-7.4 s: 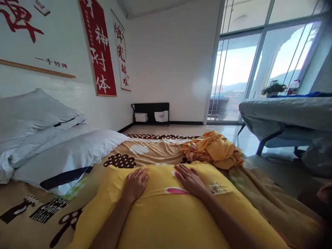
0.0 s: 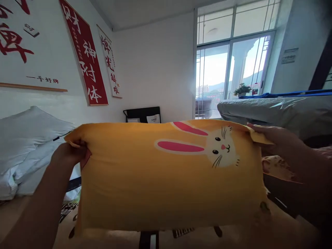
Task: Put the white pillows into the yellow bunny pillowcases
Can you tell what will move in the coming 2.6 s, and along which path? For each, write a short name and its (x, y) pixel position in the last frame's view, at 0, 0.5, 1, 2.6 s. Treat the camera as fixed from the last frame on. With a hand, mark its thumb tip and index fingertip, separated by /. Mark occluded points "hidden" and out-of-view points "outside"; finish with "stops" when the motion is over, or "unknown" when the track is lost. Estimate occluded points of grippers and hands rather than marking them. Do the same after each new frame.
pillow in yellow bunny pillowcase: (171, 176) (168, 180) (165, 183) (161, 198)

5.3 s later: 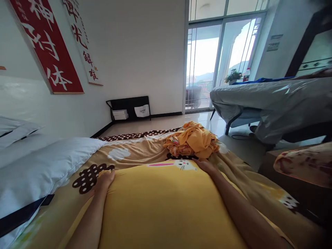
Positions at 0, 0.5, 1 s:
pillow in yellow bunny pillowcase: (161, 207) (162, 218) (162, 218)
left hand: (112, 168)/(111, 173) (126, 229)/(132, 206) outside

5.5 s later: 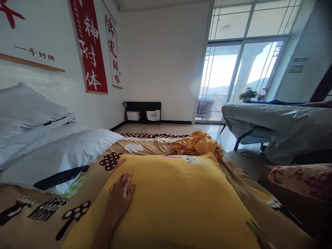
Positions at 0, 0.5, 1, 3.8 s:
pillow in yellow bunny pillowcase: (169, 203) (169, 203) (169, 203) (165, 188)
left hand: (131, 185)/(131, 175) (132, 186)/(130, 175) (132, 186)/(130, 175) (131, 162)/(131, 159)

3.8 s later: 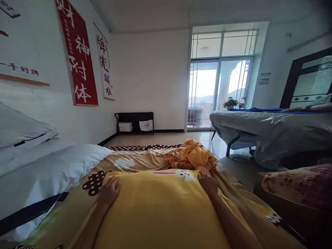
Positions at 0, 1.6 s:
pillow in yellow bunny pillowcase: (158, 211) (162, 235)
left hand: (120, 182)/(120, 178) outside

